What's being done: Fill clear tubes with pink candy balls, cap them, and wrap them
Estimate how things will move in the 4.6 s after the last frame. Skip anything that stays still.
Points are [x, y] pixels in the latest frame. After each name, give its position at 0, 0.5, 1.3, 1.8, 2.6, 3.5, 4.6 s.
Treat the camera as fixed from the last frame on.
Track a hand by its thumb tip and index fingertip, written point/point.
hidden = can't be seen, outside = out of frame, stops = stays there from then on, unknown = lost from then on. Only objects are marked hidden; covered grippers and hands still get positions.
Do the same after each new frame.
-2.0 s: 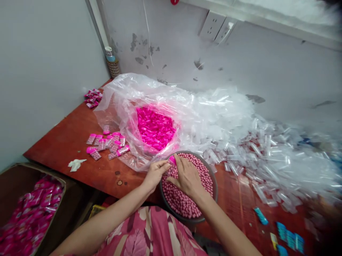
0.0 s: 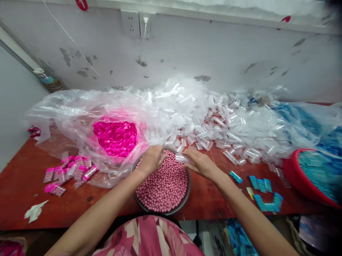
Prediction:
bunch of clear tubes: [182, 159] [175, 166] [165, 166] [163, 178] hidden [156, 178] [140, 187]
left hand: [168, 157]/[165, 155] [166, 169]/[170, 160] [166, 170]/[164, 156] [169, 190]/[162, 154] [152, 169]/[150, 162] [151, 179]/[153, 174] [140, 182]/[145, 176]
right hand: [184, 164]/[181, 154] [180, 167]/[179, 162] [177, 162]/[177, 161] [171, 190]/[164, 165] [173, 174]/[170, 173] [156, 180]/[158, 163] [144, 185]/[142, 181]

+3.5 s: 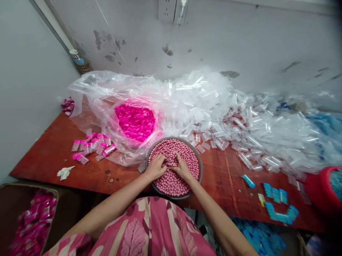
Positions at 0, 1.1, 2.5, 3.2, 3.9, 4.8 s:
bunch of clear tubes: [171, 163] [161, 166] [148, 148] hidden hidden hidden
clear tube of pink candy: hidden hidden [124, 142] [129, 145] [129, 150] [88, 148]
pink cap: hidden hidden hidden [130, 138] [131, 146] [90, 141]
left hand: [166, 163]/[168, 160] [159, 162]/[163, 158] [123, 143]/[127, 142] [129, 142]/[133, 141] [130, 149]/[135, 150] [90, 143]/[89, 141]
right hand: [169, 166]/[173, 151] [163, 166]/[161, 162] [146, 122]/[146, 123] [132, 140]/[129, 137] [130, 149]/[123, 138] [148, 150]/[149, 145]

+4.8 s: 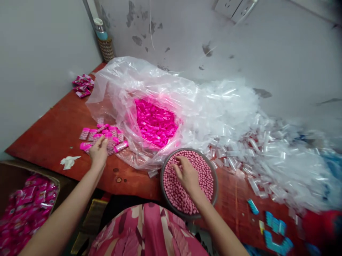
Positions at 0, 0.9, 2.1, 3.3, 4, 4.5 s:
clear tube of pink candy: hidden [189, 173] [151, 147] [157, 162] [150, 156] [121, 143]
pink cap: hidden hidden hidden [163, 162] [151, 148] [126, 143]
left hand: [107, 140]/[105, 136] [187, 180]/[189, 178] [149, 144]/[155, 142] [160, 161]/[160, 166] [152, 154]/[154, 154] [124, 142]/[123, 137]
right hand: [174, 164]/[175, 158] [191, 179]/[189, 177] [164, 120]/[163, 117] [161, 162]/[148, 151] [148, 160]/[150, 142] [189, 165]/[189, 159]

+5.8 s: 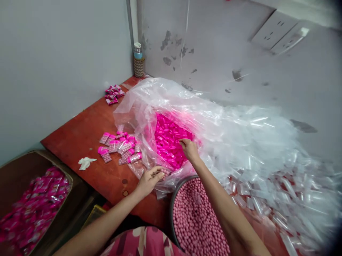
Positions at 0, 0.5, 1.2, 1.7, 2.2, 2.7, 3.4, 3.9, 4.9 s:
clear tube of pink candy: [164, 172] [157, 170] [165, 182] [172, 187] [168, 184] [165, 186] hidden hidden hidden
pink cap: hidden hidden [171, 179] [183, 187] [181, 185] [171, 183] hidden hidden hidden
clear tube of pink candy: hidden hidden hidden hidden hidden hidden [201, 202] [206, 210] [163, 172]
left hand: [164, 173]/[167, 170] [156, 167]/[159, 165] [167, 180]/[172, 175] [175, 185]/[178, 176] [170, 182]/[174, 174] [168, 184]/[173, 180] [169, 181]/[170, 172] [204, 212]/[209, 208] [166, 172]/[169, 168]
right hand: [180, 142]/[177, 141] [173, 148]/[171, 147] [174, 185]/[169, 178] [195, 197]/[191, 184] [203, 206]/[182, 190] [172, 180]/[168, 174] [199, 204]/[200, 194] [206, 216]/[207, 201] [185, 138]/[184, 137]

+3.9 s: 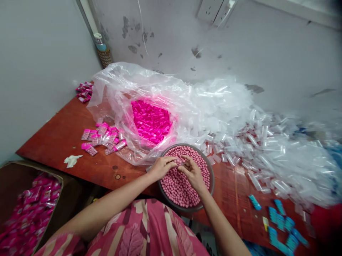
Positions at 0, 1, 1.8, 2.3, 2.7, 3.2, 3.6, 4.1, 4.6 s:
clear tube of pink candy: [179, 163] [142, 145] [142, 138] [150, 151] [150, 150] [147, 154] hidden hidden hidden
pink cap: hidden [161, 119] [145, 133] [154, 148] [158, 146] [152, 151] hidden hidden hidden
left hand: [177, 163]/[181, 160] [143, 143]/[147, 142] [143, 138]/[145, 134] [152, 149]/[156, 146] [151, 147]/[154, 144] [149, 151]/[153, 148] unknown
right hand: [180, 167]/[180, 157] [159, 116]/[159, 116] [148, 135]/[146, 131] [156, 150]/[154, 149] [166, 146]/[163, 143] [150, 147]/[148, 147] [177, 146]/[173, 144] [213, 161]/[219, 153] [223, 166]/[225, 160]

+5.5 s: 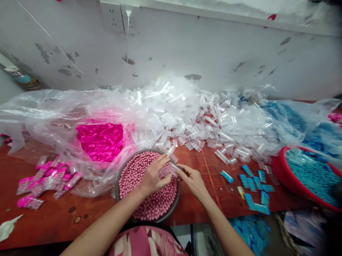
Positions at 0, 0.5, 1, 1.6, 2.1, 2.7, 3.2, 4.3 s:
bunch of clear tubes: [168, 171] [160, 173] [148, 160] [155, 167] [135, 174] [136, 197] [139, 194] hidden
clear tube: hidden hidden [181, 144] [166, 161] [166, 162] hidden hidden hidden
left hand: [171, 176]/[173, 159] [162, 175]/[162, 156] [156, 161]/[154, 157] [165, 170]/[165, 163] [144, 184]/[145, 168] [123, 202]/[140, 164] [125, 170]/[144, 164] [148, 167]/[153, 163]
right hand: [177, 172]/[175, 166] [171, 155]/[172, 157] [174, 144]/[177, 143] [168, 159]/[169, 154] [167, 159]/[168, 153] [139, 201]/[136, 172] [136, 199]/[140, 178] [142, 172]/[142, 167]

